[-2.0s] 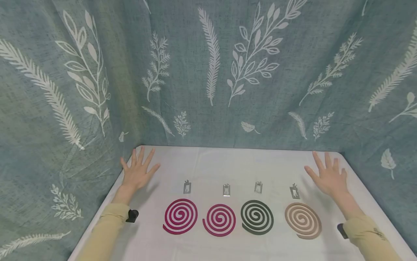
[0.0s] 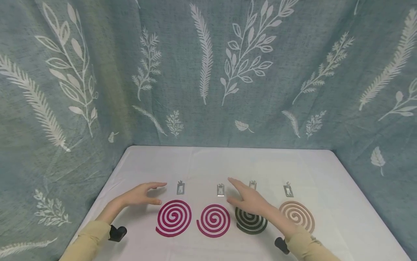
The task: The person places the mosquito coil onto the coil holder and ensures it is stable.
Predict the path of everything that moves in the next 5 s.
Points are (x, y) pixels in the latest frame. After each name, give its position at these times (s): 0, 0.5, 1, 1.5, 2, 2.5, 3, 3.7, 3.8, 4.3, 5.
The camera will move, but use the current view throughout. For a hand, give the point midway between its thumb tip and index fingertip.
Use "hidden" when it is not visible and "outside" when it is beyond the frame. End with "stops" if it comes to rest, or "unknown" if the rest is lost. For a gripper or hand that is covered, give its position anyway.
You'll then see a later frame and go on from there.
magenta spiral mosquito coil: (174, 217) (174, 217) (174, 217) (174, 217) (175, 217) (175, 216) (175, 214) (177, 206) (177, 206) (178, 193) (180, 177)
left hand: (158, 190) (160, 202) (159, 206) (159, 207) (160, 206) (159, 205) (159, 202) (158, 195) (158, 194) (159, 185) (158, 169)
right hand: (219, 186) (203, 197) (188, 207) (184, 209) (183, 210) (183, 209) (183, 208) (183, 199) (184, 198) (185, 186) (187, 174)

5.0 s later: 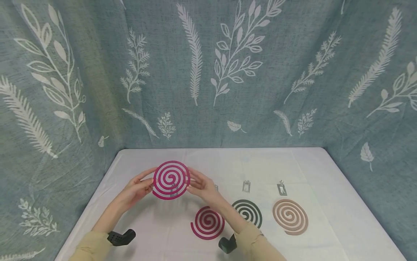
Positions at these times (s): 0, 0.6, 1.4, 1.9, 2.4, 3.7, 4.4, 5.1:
left hand: (149, 172) (152, 171) (153, 176) (155, 177) (154, 179) stops

